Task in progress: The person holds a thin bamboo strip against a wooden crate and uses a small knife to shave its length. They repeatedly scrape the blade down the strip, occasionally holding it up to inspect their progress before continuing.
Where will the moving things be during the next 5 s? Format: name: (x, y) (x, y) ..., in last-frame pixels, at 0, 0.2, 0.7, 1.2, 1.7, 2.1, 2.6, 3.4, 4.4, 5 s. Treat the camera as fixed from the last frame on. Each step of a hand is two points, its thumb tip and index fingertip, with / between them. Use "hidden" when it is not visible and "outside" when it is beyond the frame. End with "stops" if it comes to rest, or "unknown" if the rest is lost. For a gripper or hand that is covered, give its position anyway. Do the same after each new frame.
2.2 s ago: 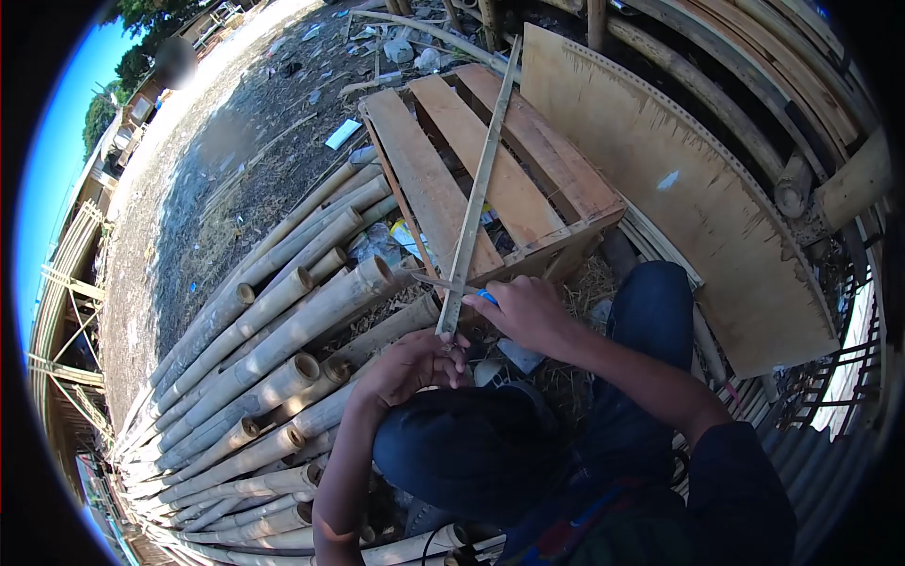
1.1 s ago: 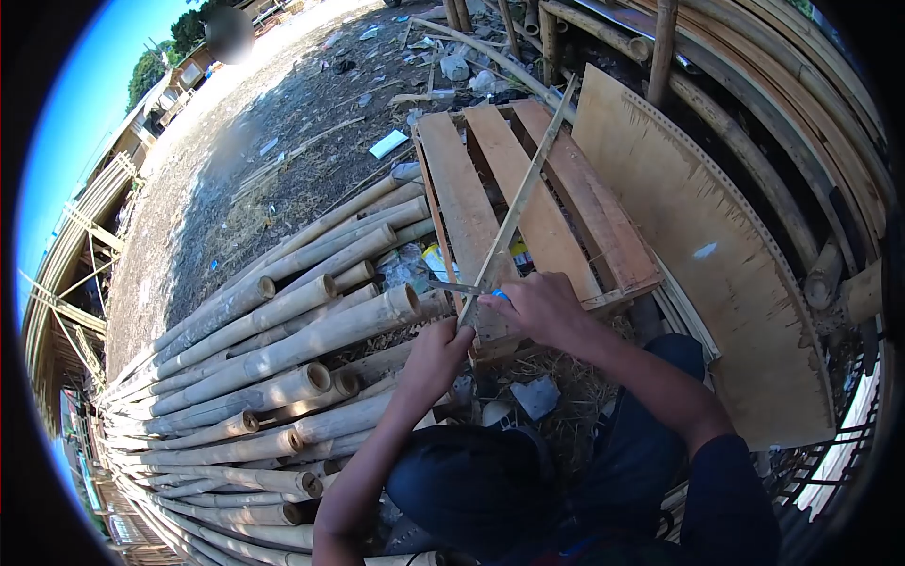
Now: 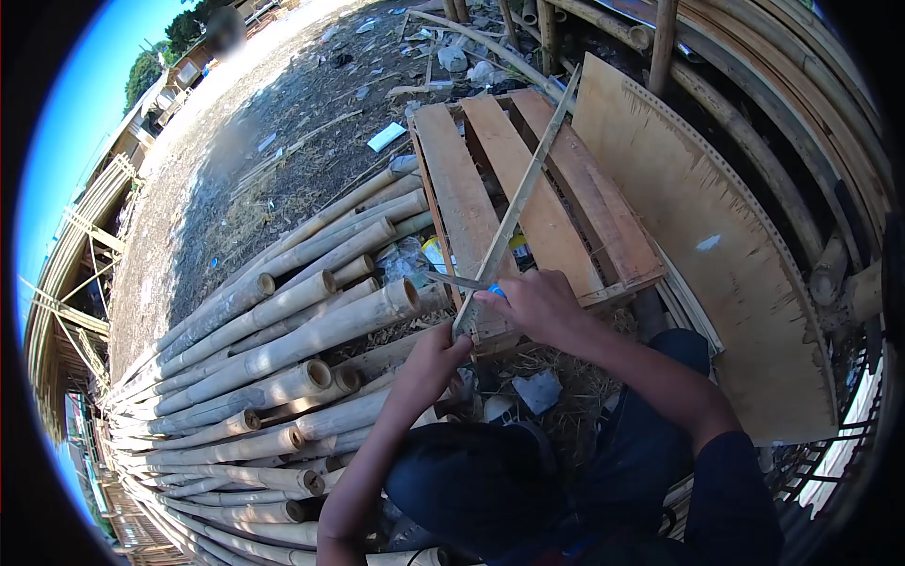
thin bamboo strip: (520, 197) (522, 198) (521, 201) (512, 194) (520, 194) (526, 190) (517, 206) (504, 226) (484, 240) (489, 241)
small knife with blue handle: (485, 286) (513, 243) (486, 294) (555, 266) (485, 301) (491, 282) (486, 271) (554, 180) (562, 170) (514, 193)
left hand: (467, 335)/(463, 347) (470, 340)/(456, 346) (463, 344)/(446, 344) (447, 331)/(433, 331) (457, 333)/(441, 334) (461, 345)/(444, 347) (449, 369)/(433, 371) (399, 421)/(385, 421) (379, 414)/(359, 419) (370, 414)/(375, 435)
right hand: (489, 287)/(519, 291) (501, 266)/(528, 274) (488, 292)/(520, 300) (543, 280)/(579, 295) (485, 302)/(515, 320) (497, 271)/(525, 280) (491, 267)/(519, 280) (547, 184)/(568, 201) (568, 175)/(583, 194) (490, 206)/(498, 214)

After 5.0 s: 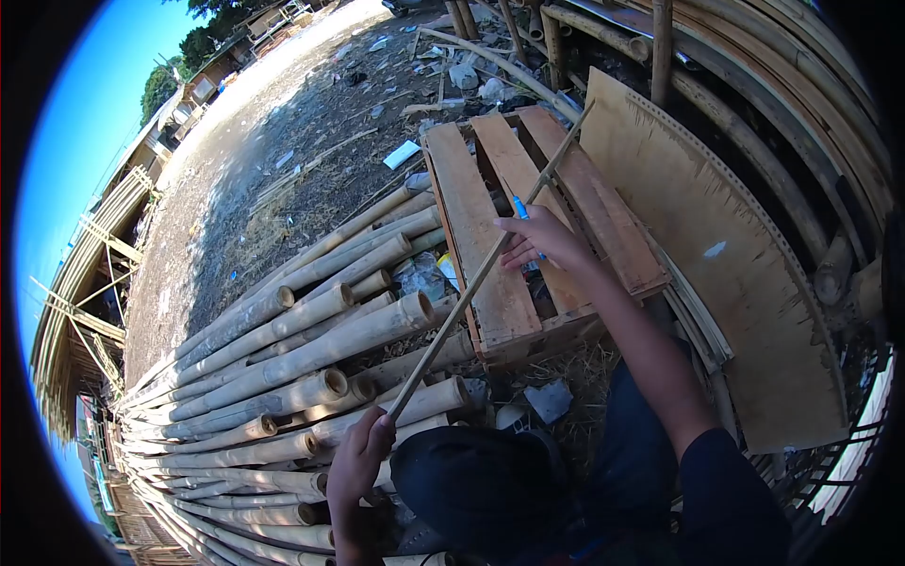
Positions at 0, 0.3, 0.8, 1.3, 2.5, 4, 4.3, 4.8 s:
thin bamboo strip: (495, 253) (470, 232) (479, 205) (482, 199) (486, 206) (477, 226) (484, 227) (483, 238)
small knife with blue handle: (519, 208) (506, 204) (453, 315) (452, 313) (469, 289) (482, 257) (494, 226) (496, 227)
left hand: (382, 414)/(387, 435) (409, 394)/(415, 418) (448, 348)/(436, 357) (450, 349)/(457, 355) (451, 380)/(452, 373) (447, 405)/(446, 395) (461, 419)/(453, 411) (460, 435)/(442, 409)
right hand: (496, 221)/(506, 228) (486, 208)/(491, 225) (453, 322)/(477, 325) (453, 314)/(482, 320) (468, 289)/(500, 292) (477, 261)/(509, 263) (494, 233)/(525, 238) (491, 228)/(523, 239)

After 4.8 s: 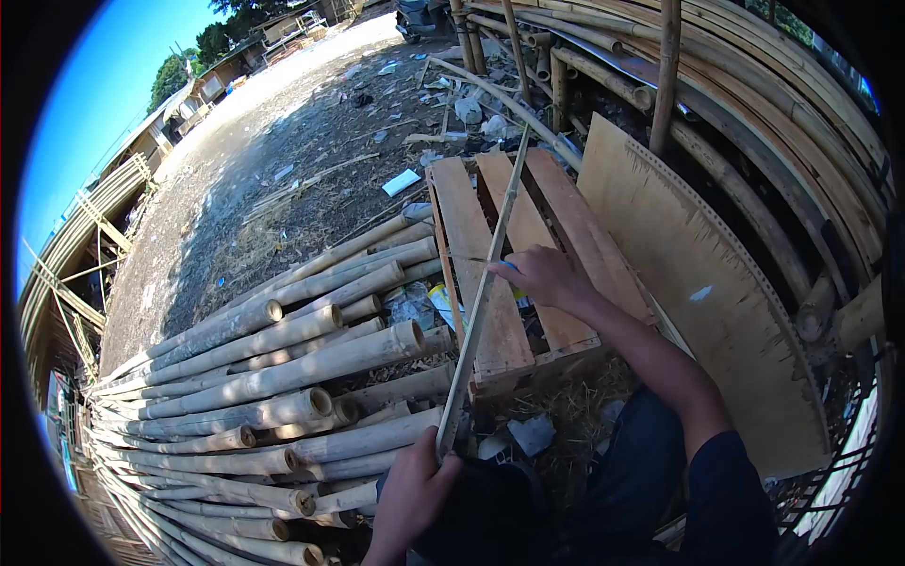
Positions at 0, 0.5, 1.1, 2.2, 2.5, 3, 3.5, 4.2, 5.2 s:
thin bamboo strip: (489, 273) (495, 278) (483, 282) (485, 288) (488, 286) (498, 271) (491, 263) (501, 247) (499, 267)
small knife with blue handle: (498, 263) (525, 226) (491, 269) (522, 231) (538, 211) (534, 224) (534, 238) (468, 315) (556, 232)
left hand: (456, 459)/(437, 433) (468, 470)/(450, 466) (448, 463)/(439, 453) (444, 483)/(443, 469) (448, 479)/(438, 461) (460, 439)/(442, 433) (445, 415)/(431, 408) (452, 392)/(437, 386) (417, 428)/(408, 421)
right hand: (494, 263)/(522, 276) (522, 219)/(543, 231) (489, 272)/(512, 271) (527, 225)/(548, 239) (527, 215)/(552, 228) (533, 222)/(554, 234) (530, 240)/(549, 263) (463, 323)/(496, 326) (538, 243)/(559, 259)

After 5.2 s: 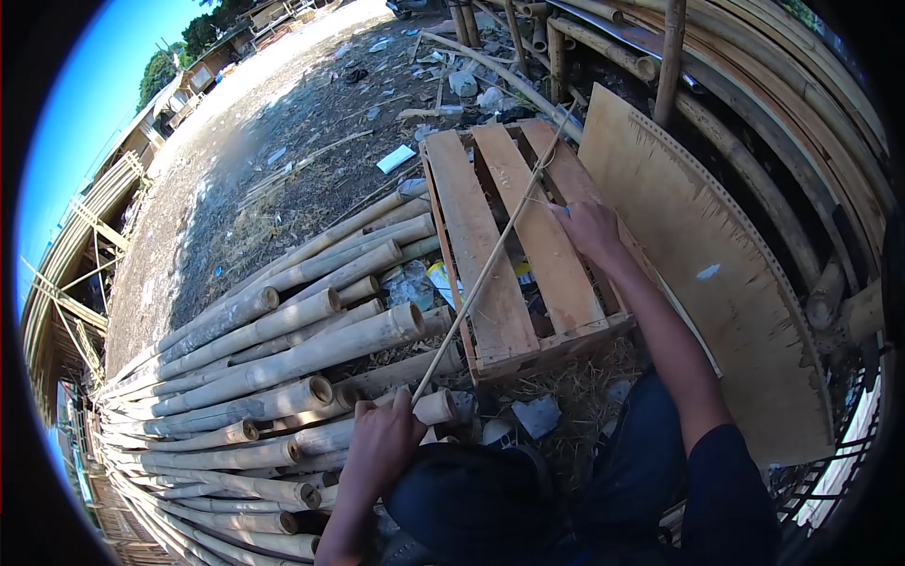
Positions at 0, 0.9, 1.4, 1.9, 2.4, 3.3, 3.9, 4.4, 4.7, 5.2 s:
thin bamboo strip: (499, 246) (502, 276) (505, 278) (506, 275) (496, 279) (485, 237) (494, 259) (491, 257) (496, 247) (496, 248)
small knife with blue handle: (559, 207) (554, 215) (575, 208) (548, 215) (576, 198) (463, 317) (461, 324) (458, 345) (449, 389) (450, 374)
left hand: (417, 420)/(407, 413) (382, 477)/(368, 472) (364, 478)/(354, 473) (380, 452)/(367, 443) (359, 445)/(359, 457) (429, 377)/(425, 392) (432, 414)/(422, 404) (445, 412)/(438, 408) (447, 410)/(443, 418) (444, 406)/(435, 409)
right hand: (540, 219)/(563, 236) (559, 206)/(579, 220) (573, 210)/(589, 223) (543, 213)/(565, 235) (572, 191)/(586, 218) (458, 322)/(493, 327) (458, 335)/(490, 333) (452, 355)/(488, 356) (446, 397)/(480, 401) (445, 387)/(481, 378)

